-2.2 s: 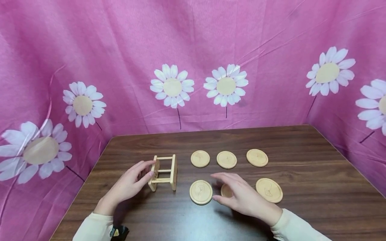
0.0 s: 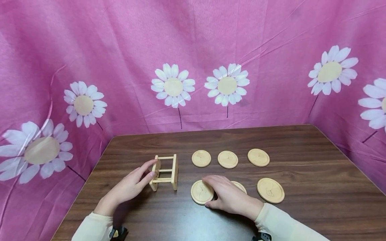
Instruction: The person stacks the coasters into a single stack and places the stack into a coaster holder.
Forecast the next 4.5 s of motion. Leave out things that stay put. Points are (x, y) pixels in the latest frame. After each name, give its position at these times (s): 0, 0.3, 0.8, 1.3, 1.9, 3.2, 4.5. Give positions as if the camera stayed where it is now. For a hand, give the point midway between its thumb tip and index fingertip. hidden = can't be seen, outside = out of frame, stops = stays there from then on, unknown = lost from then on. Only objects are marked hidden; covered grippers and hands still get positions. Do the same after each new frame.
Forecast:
round wooden coaster: (203, 192) (202, 193) (207, 192) (214, 191) (222, 189) (234, 192) (234, 192)
right hand: (208, 194) (208, 195) (213, 193) (220, 191) (228, 190) (241, 194) (240, 188)

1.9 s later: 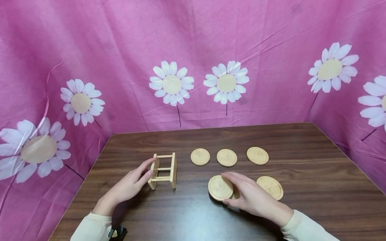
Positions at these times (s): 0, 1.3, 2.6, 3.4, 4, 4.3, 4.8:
round wooden coaster: (221, 188) (233, 191) stops
right hand: (227, 189) (240, 193) (239, 187) (233, 178) (228, 172) (224, 168) (219, 163)

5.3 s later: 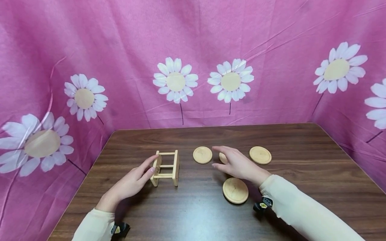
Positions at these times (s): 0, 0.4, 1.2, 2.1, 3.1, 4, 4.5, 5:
round wooden coaster: (203, 155) (203, 155) (203, 155) (203, 155) (203, 156) (211, 161) (221, 167) (230, 177)
right hand: (217, 157) (214, 155) (210, 153) (209, 154) (208, 155) (217, 161) (228, 168) (238, 178)

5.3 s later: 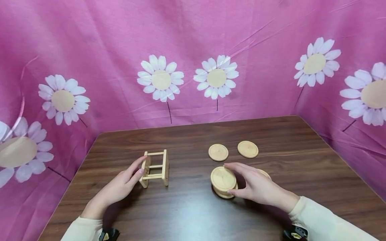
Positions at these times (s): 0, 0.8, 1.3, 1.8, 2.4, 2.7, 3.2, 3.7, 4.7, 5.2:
right hand: (231, 179) (232, 186) (233, 186) (233, 186) (234, 165) (231, 159) (227, 153) (225, 151) (224, 152) (228, 153)

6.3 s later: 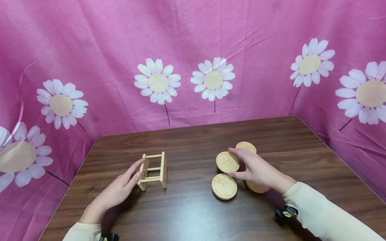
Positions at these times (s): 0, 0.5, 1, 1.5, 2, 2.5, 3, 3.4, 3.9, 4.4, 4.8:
round wooden coaster: (228, 162) (228, 167) (226, 173) (225, 181) (224, 184) stops
right hand: (235, 163) (235, 168) (233, 173) (231, 181) (230, 185) (230, 185) (238, 180) (246, 178) (251, 176) (253, 177) (254, 179)

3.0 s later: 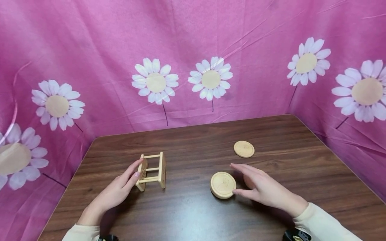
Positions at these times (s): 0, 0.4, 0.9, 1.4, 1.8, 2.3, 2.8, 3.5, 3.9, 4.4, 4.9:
round wooden coaster: (251, 181) (251, 181) (251, 181) (251, 181) (251, 181) (251, 181) (250, 179) (249, 175) (240, 175) (225, 179) (219, 179)
right hand: (236, 179) (245, 177) (250, 175) (251, 176) (253, 178) (257, 180) (261, 180) (257, 179) (246, 179) (235, 181) (229, 183)

